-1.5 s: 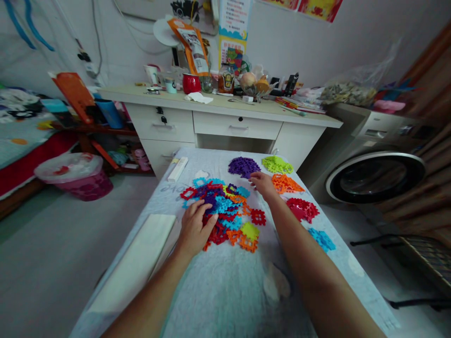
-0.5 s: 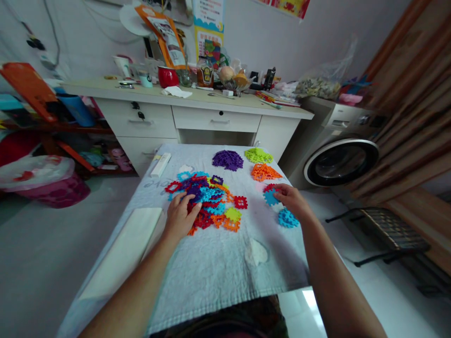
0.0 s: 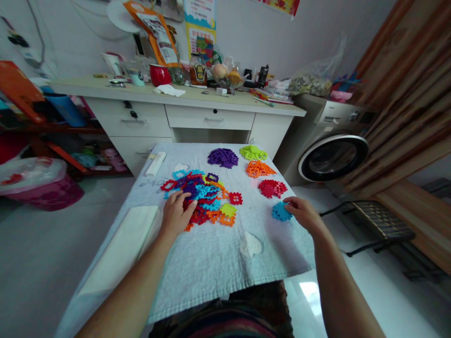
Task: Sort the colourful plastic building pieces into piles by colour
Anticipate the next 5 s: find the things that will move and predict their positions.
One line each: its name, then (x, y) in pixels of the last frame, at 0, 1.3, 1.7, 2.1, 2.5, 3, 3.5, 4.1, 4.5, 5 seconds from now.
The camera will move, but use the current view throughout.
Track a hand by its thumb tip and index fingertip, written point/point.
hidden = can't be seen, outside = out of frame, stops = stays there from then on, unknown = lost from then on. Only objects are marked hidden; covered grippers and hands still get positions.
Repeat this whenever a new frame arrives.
red square plastic building piece: (235, 198) (235, 194) (268, 184) (275, 185) hidden hidden hidden hidden hidden hidden
orange plastic building piece: (225, 194) (225, 194) (225, 194) (225, 194) (225, 194) (225, 194) (227, 193) (235, 187) (259, 166) (260, 165)
left hand: (195, 201)/(191, 195) (194, 202)/(196, 197) (193, 201)/(195, 197) (195, 201)/(195, 197) (196, 202)/(195, 196) (199, 203)/(197, 195) (194, 196)/(191, 190) (189, 177)/(184, 178) (190, 184)/(183, 183) (190, 191)/(184, 187)
right hand: (285, 206)/(282, 203) (239, 195)/(237, 197) (271, 179)/(268, 183) (279, 180)/(277, 181) (278, 179)/(276, 177) (227, 194)/(225, 190) (231, 197)/(226, 191) (238, 190)/(234, 185) (263, 166)/(261, 165) (266, 162)/(264, 162)

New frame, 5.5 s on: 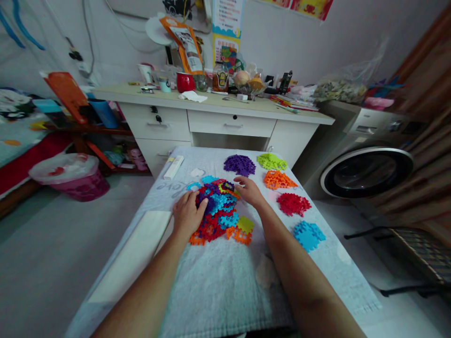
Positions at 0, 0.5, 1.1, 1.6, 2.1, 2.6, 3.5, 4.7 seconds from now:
red plastic building piece: hidden hidden hidden (226, 192) (257, 189) (283, 202) hidden hidden
orange plastic building piece: hidden hidden hidden hidden (233, 194) (233, 194) (233, 193) (280, 175)
left hand: (205, 200)/(201, 194) (205, 198)/(202, 193) (204, 199)/(201, 192) (213, 204)/(214, 191) (210, 202)/(210, 199) (202, 197)/(202, 195) stops
right hand: (236, 186)/(232, 182) (223, 184)/(219, 184) (221, 184)/(216, 183) (229, 191)/(223, 191) (263, 192)/(259, 190) (284, 202)/(278, 203) (241, 198)/(236, 195) (283, 177)/(282, 171)

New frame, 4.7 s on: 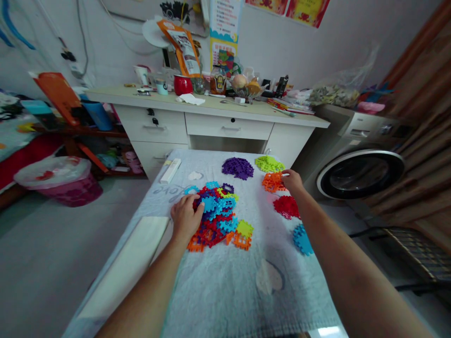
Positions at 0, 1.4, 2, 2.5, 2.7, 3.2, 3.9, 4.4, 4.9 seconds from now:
light blue square lattice piece: hidden (236, 198) (236, 196) (252, 200) (281, 207) (313, 232) (315, 234) (314, 233) hidden
right hand: (282, 179)/(281, 174) (241, 204)/(232, 196) (243, 198)/(240, 197) (258, 197)/(254, 193) (287, 204)/(283, 199) (322, 230)/(320, 226) (326, 241)/(321, 231) (326, 241)/(319, 232) (245, 241)/(244, 229)

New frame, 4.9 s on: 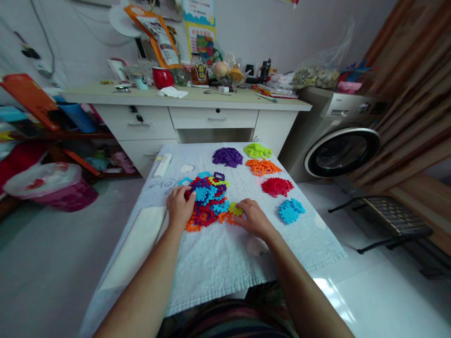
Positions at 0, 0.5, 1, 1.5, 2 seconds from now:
lime green square building piece: (235, 209) (248, 188) (260, 150) (257, 149) (257, 148)
right hand: (236, 218)/(234, 209) (255, 189)/(253, 191) (262, 152)/(264, 152) (261, 148)/(260, 148) unknown

